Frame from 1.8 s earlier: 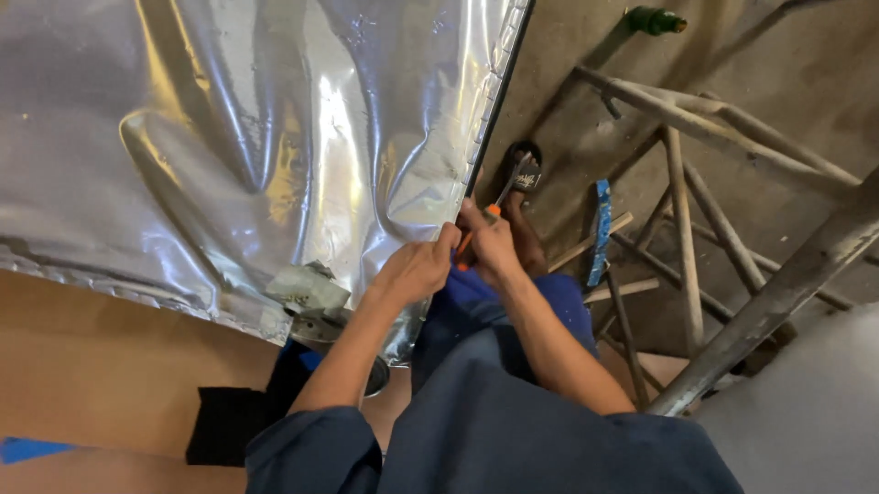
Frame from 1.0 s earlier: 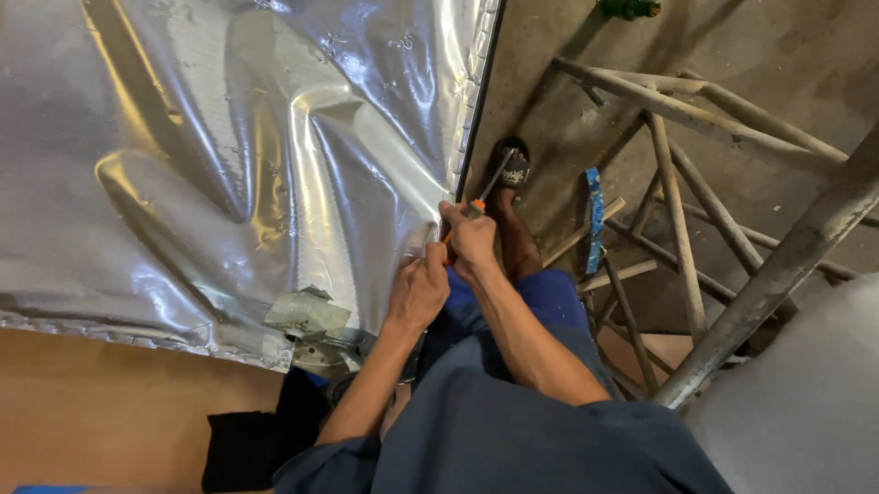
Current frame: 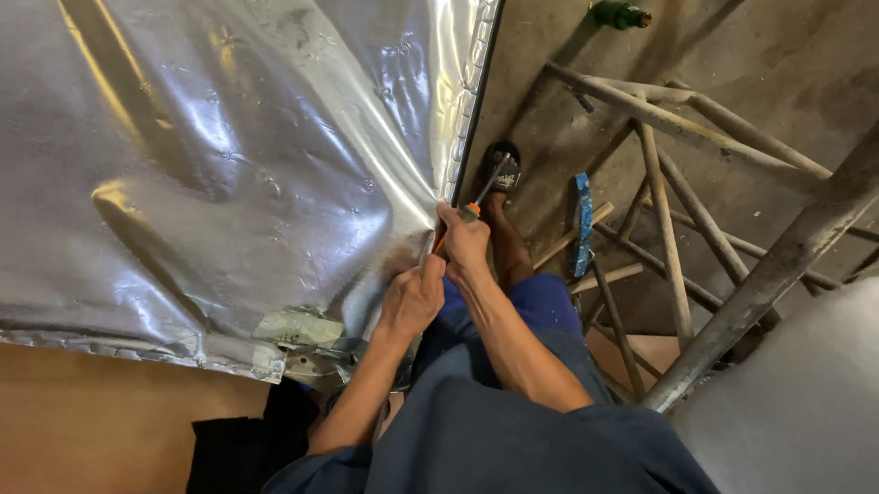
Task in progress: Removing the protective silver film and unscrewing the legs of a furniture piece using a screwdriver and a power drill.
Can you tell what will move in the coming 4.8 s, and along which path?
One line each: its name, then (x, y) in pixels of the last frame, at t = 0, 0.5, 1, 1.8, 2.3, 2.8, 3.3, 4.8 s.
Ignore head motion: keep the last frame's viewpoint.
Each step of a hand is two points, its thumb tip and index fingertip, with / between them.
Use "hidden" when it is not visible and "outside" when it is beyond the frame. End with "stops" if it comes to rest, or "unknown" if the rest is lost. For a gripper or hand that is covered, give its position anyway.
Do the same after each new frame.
orange-handled screwdriver: (474, 209) (481, 196) (474, 201) (496, 194) (489, 211) (481, 209) (476, 205) (467, 191)
silver protective film: (231, 178) (226, 176) (226, 169) (223, 173) (249, 197) stops
left hand: (439, 273)/(440, 273) (443, 275)/(443, 283) (434, 273)/(436, 283) (434, 276)/(436, 270) (449, 248)/(440, 209) (445, 231)/(434, 207) (443, 236)/(430, 205) (446, 236)/(427, 204)
right hand: (439, 207)/(441, 218) (440, 197)/(450, 204) (442, 185)/(453, 197) (464, 179)/(461, 195) (491, 233)/(491, 200) (489, 223)/(483, 198) (480, 216)/(481, 195) (473, 199)/(460, 193)

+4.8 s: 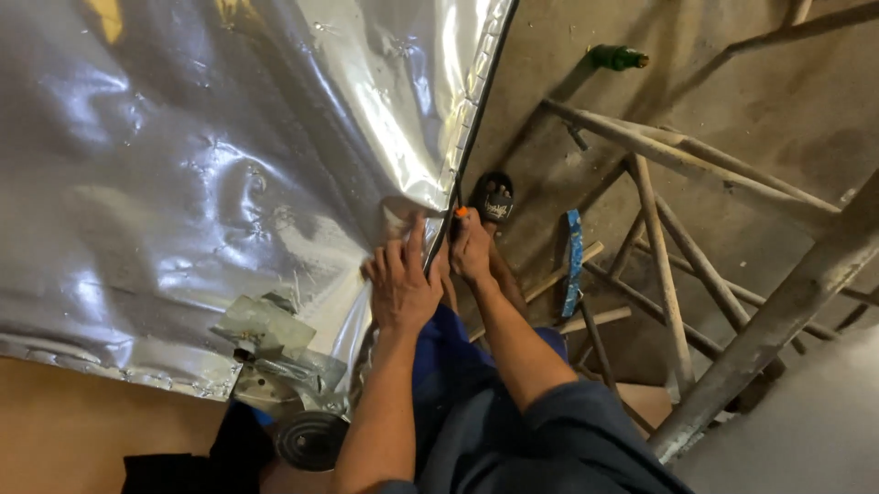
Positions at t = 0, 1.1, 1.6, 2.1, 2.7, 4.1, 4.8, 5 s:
orange-handled screwdriver: (461, 213) (459, 226) (505, 212) (486, 216) (496, 199) (523, 165) (503, 159) (497, 153)
left hand: (439, 252)/(421, 215) (434, 249)/(418, 217) (433, 248)/(417, 216) (439, 244)/(421, 211) (437, 248)/(421, 212) (438, 246)/(423, 213) (428, 250)/(418, 214) (415, 250)/(416, 211)
right hand: (467, 221)/(454, 214) (466, 221)/(449, 256) (514, 206)/(491, 229) (493, 236)/(493, 207) (502, 221)/(497, 194) (521, 178)/(525, 168) (512, 190)/(503, 161) (515, 191)/(499, 156)

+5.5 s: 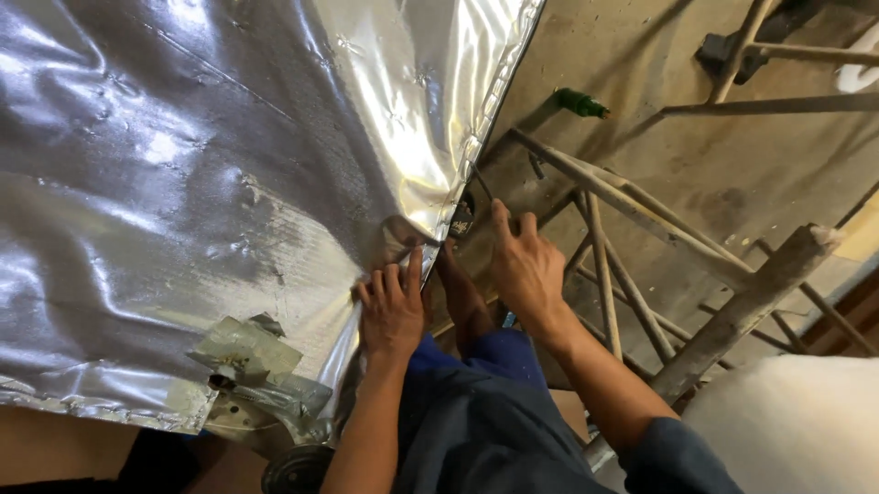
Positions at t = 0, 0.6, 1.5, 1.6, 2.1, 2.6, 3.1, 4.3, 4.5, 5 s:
orange-handled screwdriver: (494, 202) (482, 205) (480, 211) (468, 218) (459, 211) (467, 213) (467, 215) (516, 181) (513, 187) (496, 187)
left hand: (416, 277)/(416, 245) (438, 276)/(426, 244) (425, 277)/(426, 239) (429, 277)/(427, 241) (431, 278)/(424, 244) (429, 277)/(419, 245) (429, 278)/(419, 247) (434, 273)/(422, 243) stops
right hand: (505, 249)/(498, 201) (477, 242)/(485, 204) (471, 237)/(481, 205) (466, 234)/(479, 204) (465, 207)/(449, 211) (467, 217)/(459, 213) (474, 200)/(458, 231) (519, 203)/(515, 172) (524, 205)/(514, 173) (490, 210)/(493, 179)

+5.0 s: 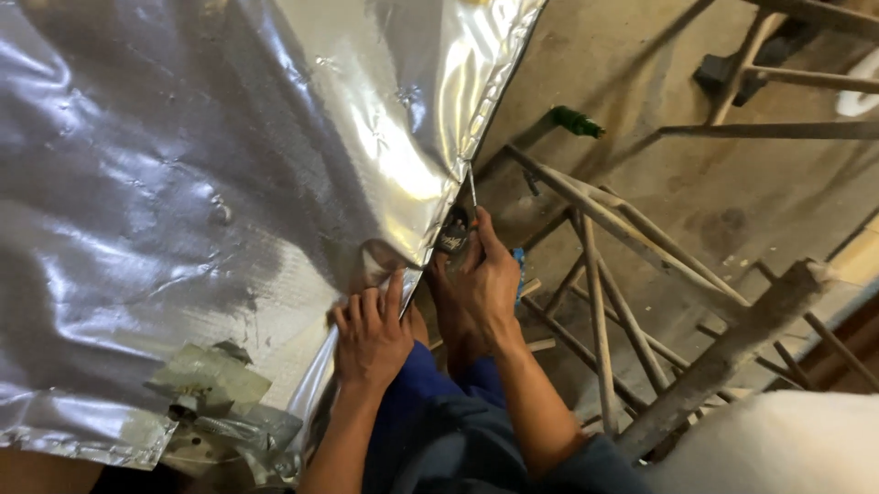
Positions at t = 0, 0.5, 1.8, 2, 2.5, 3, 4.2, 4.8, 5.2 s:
orange-handled screwdriver: (477, 214) (469, 221) (488, 207) (471, 214) (502, 182) (505, 191) (479, 202) (480, 200) (502, 191)
right hand: (470, 238)/(475, 205) (475, 222)/(468, 215) (490, 221)/(483, 193) (473, 228)/(472, 199) (496, 195)/(507, 169) (508, 210)/(502, 179) (489, 207)/(472, 211) (483, 190)/(468, 215) (529, 181)/(516, 216)

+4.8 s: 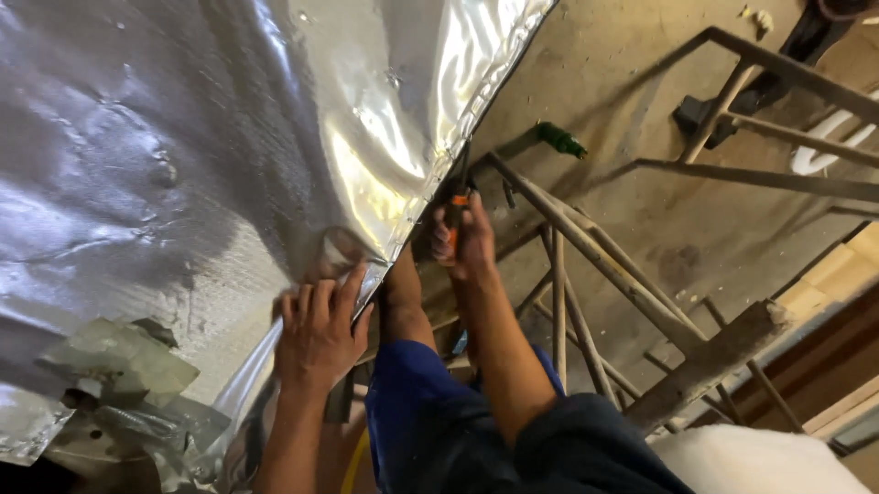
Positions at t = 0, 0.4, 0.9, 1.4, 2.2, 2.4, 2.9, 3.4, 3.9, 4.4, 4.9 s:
orange-handled screwdriver: (460, 200) (484, 194) (515, 154) (517, 148) (506, 145) (507, 130) (497, 135) (495, 174) (503, 224) (492, 169) (479, 155)
right hand: (465, 190)/(446, 214) (513, 188)/(495, 222) (523, 171)/(525, 143) (521, 167)/(518, 138) (496, 173)/(500, 137) (511, 158)/(504, 130) (490, 180)/(494, 135) (496, 186)/(502, 164) (501, 236)/(496, 246) (492, 194)/(500, 159) (471, 186)/(483, 159)

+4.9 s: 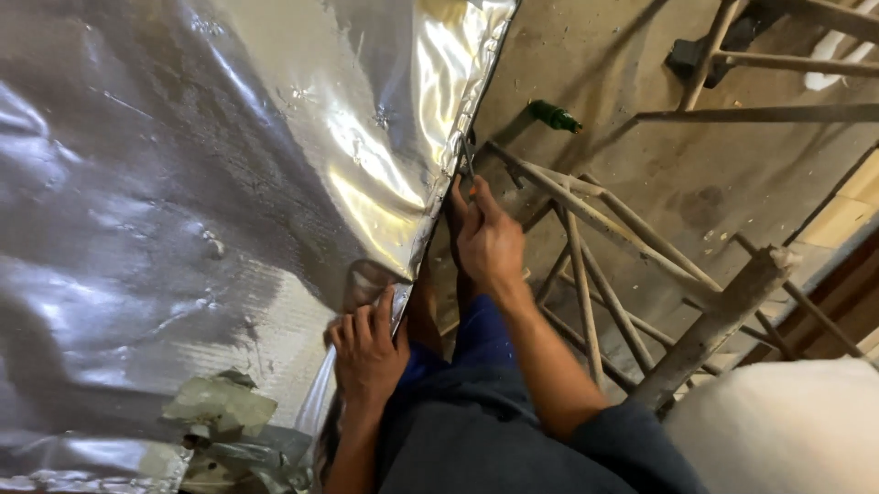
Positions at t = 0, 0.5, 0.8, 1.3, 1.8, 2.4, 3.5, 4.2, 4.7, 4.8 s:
orange-handled screwdriver: (472, 185) (476, 198) (482, 185) (465, 189) (460, 198) (494, 174) (473, 174) (468, 167) (469, 183) (474, 184)
right hand: (471, 214)/(477, 187) (481, 216)/(483, 188) (485, 207)/(482, 179) (463, 211)/(473, 183) (460, 213)/(467, 185) (492, 187)/(501, 165) (472, 195)/(480, 162) (463, 194)/(473, 160) (469, 201)/(477, 170) (475, 199)/(477, 168)

